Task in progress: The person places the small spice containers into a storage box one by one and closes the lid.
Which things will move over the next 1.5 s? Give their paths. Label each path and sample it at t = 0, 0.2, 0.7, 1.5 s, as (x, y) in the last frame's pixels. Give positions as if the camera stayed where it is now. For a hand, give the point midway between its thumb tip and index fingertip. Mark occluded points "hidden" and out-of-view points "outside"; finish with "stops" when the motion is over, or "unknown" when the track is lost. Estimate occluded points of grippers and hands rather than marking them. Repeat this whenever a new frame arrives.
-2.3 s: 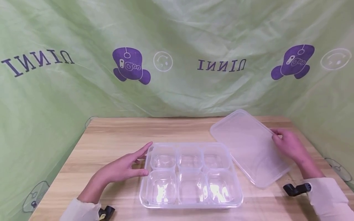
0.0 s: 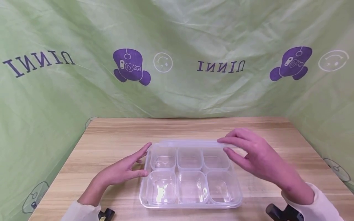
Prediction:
translucent plastic box lid: (200, 144) (194, 149) (193, 162) (191, 169)
right hand: (223, 147) (217, 160) (207, 188) (204, 200)

